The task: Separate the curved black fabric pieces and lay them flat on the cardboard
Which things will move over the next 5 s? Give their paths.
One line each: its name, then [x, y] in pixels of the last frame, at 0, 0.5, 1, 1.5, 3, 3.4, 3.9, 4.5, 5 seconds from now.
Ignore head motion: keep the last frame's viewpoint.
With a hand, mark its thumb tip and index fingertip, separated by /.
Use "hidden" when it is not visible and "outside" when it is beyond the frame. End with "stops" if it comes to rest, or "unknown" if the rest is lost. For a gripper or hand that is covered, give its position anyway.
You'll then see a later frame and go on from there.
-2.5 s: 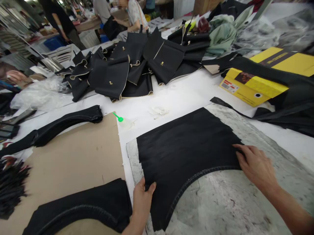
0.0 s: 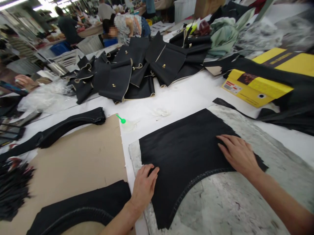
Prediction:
curved black fabric piece: [82, 204] [82, 204] [82, 204] [82, 204] [82, 204] [82, 204] [82, 204] [72, 209] [61, 213]
left hand: [151, 175]/[157, 168] [175, 182]/[180, 174] [179, 197]/[185, 191] unknown
right hand: [218, 144]/[215, 137] [238, 153]/[231, 147] [248, 157]/[241, 151] [266, 169]/[265, 162] [265, 163]/[266, 158] [250, 156]/[248, 151] [239, 158]/[237, 152] [176, 209]/[170, 200] [84, 233]/[82, 223]

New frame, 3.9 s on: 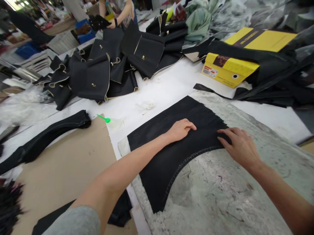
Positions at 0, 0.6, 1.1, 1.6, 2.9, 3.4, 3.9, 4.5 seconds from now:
curved black fabric piece: [81, 208] [67, 214] [57, 219] [39, 233] outside [13, 210] [20, 182] [52, 173]
left hand: [186, 129]/[194, 131] [97, 206]/[101, 198] outside/[65, 233] outside outside/[8, 226] outside outside [23, 205]/[24, 196]
right hand: [218, 137]/[217, 132] [162, 192]/[157, 186] [80, 232]/[78, 224] [65, 227]/[70, 227] outside unknown

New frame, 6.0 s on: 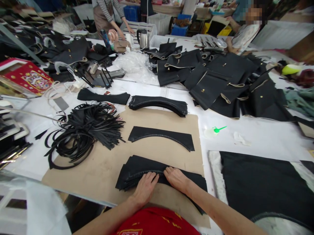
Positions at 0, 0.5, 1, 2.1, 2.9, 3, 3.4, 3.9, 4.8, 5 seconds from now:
curved black fabric piece: [161, 171] [159, 169] [156, 165] [158, 141] [152, 145] [155, 144] [155, 142] [166, 122] [164, 122] [163, 122]
left hand: [150, 186]/[159, 176] [151, 186]/[159, 175] [151, 186]/[158, 175] [154, 153]/[161, 159] [125, 150]/[125, 146] [126, 149]/[125, 146] [126, 145]/[125, 144] [138, 131]/[136, 132] [135, 133]/[134, 135] [134, 133]/[133, 135]
right hand: [169, 175]/[167, 176] [168, 176]/[166, 177] [169, 165]/[166, 166] [187, 152]/[181, 145] [181, 155]/[183, 150] [184, 157]/[188, 153] [182, 157]/[184, 156] [192, 139]/[192, 138] [190, 137]/[193, 136] [189, 138]/[193, 137]

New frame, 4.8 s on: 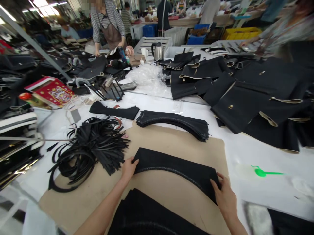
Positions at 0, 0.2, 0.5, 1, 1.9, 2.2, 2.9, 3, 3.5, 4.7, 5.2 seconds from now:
curved black fabric piece: [159, 217] [159, 217] [159, 217] [159, 217] [159, 217] [159, 217] [159, 217] [159, 217] [159, 217] [169, 221] [168, 217]
left hand: [138, 159]/[137, 161] [137, 159]/[136, 161] [138, 159]/[136, 161] [154, 166]/[156, 159] [146, 161]/[148, 155] [141, 157]/[143, 154] [141, 153]/[142, 150] [141, 153]/[142, 150] [144, 154]/[146, 150] [150, 234]/[156, 230] [145, 223]/[153, 222]
right hand: [213, 178]/[218, 174] [212, 178]/[218, 175] [213, 178]/[217, 174] [219, 182]/[221, 173] [210, 184]/[209, 179] [209, 186]/[210, 179] [206, 186]/[210, 177] [206, 186]/[210, 177] [206, 184]/[210, 176] outside outside/[169, 232]

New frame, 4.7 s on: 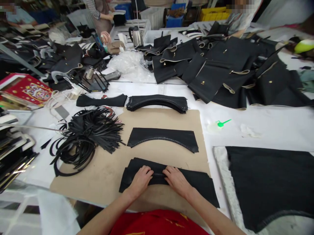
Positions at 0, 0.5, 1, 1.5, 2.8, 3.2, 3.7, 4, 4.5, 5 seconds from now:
curved black fabric piece: [164, 173] [163, 171] [162, 166] [157, 159] [156, 162] [155, 159] [161, 138] [162, 133] [162, 131] [160, 130]
left hand: [151, 176]/[154, 174] [146, 171]/[152, 170] [154, 180]/[160, 175] [143, 167]/[142, 164] [126, 159]/[125, 159] [126, 157]/[124, 155] [132, 140]/[130, 139] [135, 137]/[133, 137] [132, 137]/[131, 140] [133, 137]/[131, 140]
right hand: [167, 177]/[164, 176] [168, 171]/[163, 172] [167, 160]/[164, 162] [172, 162]/[170, 161] [191, 169]/[192, 165] [190, 167]/[189, 168] [197, 145]/[200, 141] [193, 139]/[195, 135] stops

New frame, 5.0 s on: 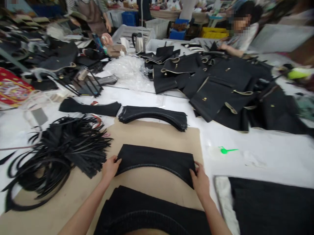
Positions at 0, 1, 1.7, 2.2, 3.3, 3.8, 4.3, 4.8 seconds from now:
curved black fabric piece: [156, 159] [161, 160] [155, 165] stops
curved black fabric piece: [155, 207] [155, 207] [157, 209] [157, 209] [175, 182] [269, 202] [162, 207] [158, 204]
left hand: [122, 159]/[119, 163] [137, 165]/[139, 159] outside/[137, 223] outside/[137, 224] [132, 229]/[137, 218] [134, 225]/[138, 221] [117, 197]/[132, 201] outside/[121, 218]
right hand: [194, 170]/[197, 164] [198, 171]/[194, 168] [147, 222]/[145, 218] [145, 220]/[144, 221] [181, 196]/[178, 190] [301, 234]/[303, 224] outside/[142, 225] [211, 221]/[214, 214]

